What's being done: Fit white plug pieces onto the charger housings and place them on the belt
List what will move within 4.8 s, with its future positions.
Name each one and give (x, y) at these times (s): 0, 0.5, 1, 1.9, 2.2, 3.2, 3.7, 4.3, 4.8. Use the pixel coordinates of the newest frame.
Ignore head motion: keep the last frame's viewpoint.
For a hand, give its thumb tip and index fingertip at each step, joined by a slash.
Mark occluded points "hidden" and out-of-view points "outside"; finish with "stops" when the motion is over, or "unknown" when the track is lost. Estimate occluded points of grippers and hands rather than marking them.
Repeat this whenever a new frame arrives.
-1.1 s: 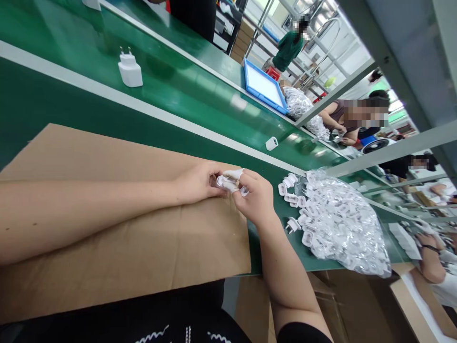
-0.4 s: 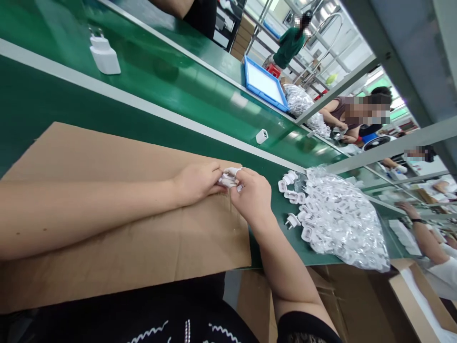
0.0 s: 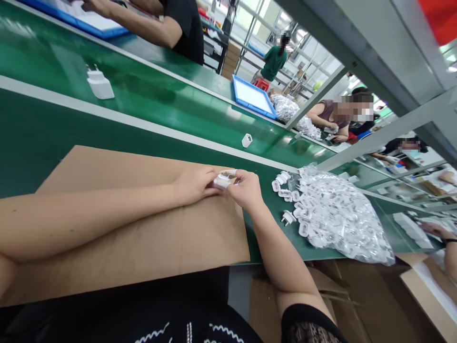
white charger housing: (221, 183) (227, 176) (204, 202) (189, 116) (187, 114) (163, 106) stops
white two-pin plug piece: (224, 178) (227, 158) (210, 177) (190, 109) (186, 107) (162, 96) stops
white charger housing: (247, 140) (247, 140) (247, 140) (247, 140) (247, 140) (219, 179) (212, 177) (208, 177) (207, 178)
white two-pin plug piece: (239, 188) (248, 186) (239, 223) (238, 168) (239, 167) (233, 175) (224, 174) (219, 180) (217, 180)
left hand: (222, 191)/(217, 183) (227, 181)/(225, 176) (216, 216)/(192, 198) (195, 124)/(188, 118) (197, 119)/(191, 98) (222, 192)/(221, 181) (220, 192)/(222, 184) (222, 188)/(217, 189) (221, 189)/(213, 189)
right hand: (226, 187)/(220, 175) (221, 191)/(227, 167) (215, 221)/(220, 198) (235, 171)/(237, 160) (235, 169)/(239, 160) (228, 174)/(232, 160) (226, 174)/(224, 162) (216, 179)/(216, 175) (217, 181)/(220, 176)

